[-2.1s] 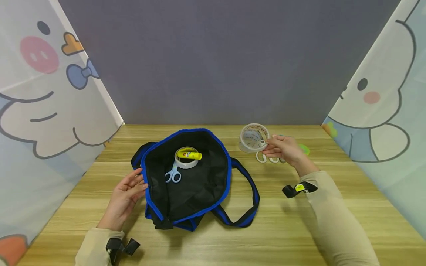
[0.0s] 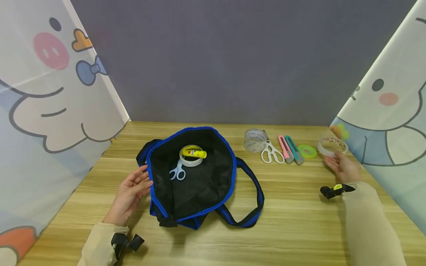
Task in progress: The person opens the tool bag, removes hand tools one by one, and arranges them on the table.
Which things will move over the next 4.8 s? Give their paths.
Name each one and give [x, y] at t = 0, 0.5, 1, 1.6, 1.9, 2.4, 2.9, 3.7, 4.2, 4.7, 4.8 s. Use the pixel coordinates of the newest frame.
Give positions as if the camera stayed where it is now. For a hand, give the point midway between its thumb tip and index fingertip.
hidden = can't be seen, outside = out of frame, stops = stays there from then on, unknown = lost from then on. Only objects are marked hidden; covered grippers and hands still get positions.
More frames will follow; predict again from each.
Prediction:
yellow glue stick: [194, 154] [194, 154] [194, 154] [194, 154] [194, 154] [194, 154] [194, 154] [194, 155] [194, 144] [206, 138] [210, 136]

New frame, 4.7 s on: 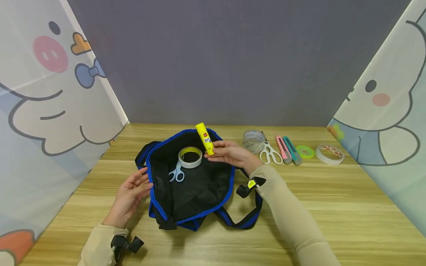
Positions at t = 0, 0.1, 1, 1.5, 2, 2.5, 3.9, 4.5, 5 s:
yellow glue stick: [205, 139] [209, 138] [257, 144] [262, 156] [260, 162] stops
right hand: [209, 148] [212, 148] [258, 155] [262, 166] [260, 170] [261, 169] [217, 143] [198, 152] [197, 159]

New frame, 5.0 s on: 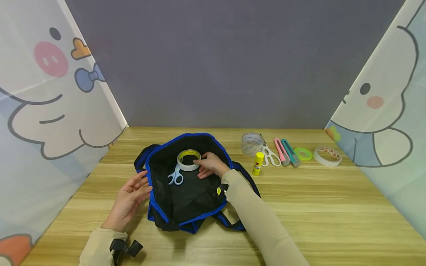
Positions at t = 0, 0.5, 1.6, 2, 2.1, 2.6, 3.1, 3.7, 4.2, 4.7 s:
white tape roll with yellow core: [189, 160] [189, 161] [189, 166] [193, 160] [195, 159] [208, 156] [227, 155] [258, 151] [279, 158] [279, 174]
right hand: [195, 162] [196, 168] [197, 164] [202, 157] [204, 155] [219, 153] [239, 152] [273, 150] [295, 158] [293, 174]

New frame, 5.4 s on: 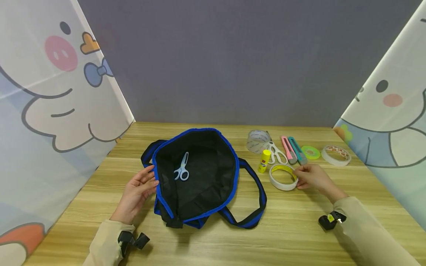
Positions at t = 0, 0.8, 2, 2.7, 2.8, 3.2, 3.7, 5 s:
light blue scissors: [182, 168] [182, 168] [182, 168] [182, 168] [182, 168] [182, 168] [183, 168] [194, 168]
right hand: [297, 176] [299, 175] [252, 161] [202, 165] [199, 166] [184, 173] [184, 177] [196, 174]

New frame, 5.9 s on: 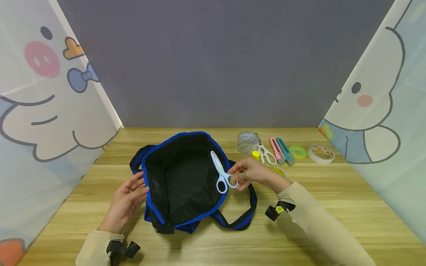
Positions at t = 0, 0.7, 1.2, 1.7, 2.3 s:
light blue scissors: [222, 174] [254, 181] [280, 185] [288, 187] [296, 190]
right hand: [230, 180] [264, 187] [290, 193] unknown

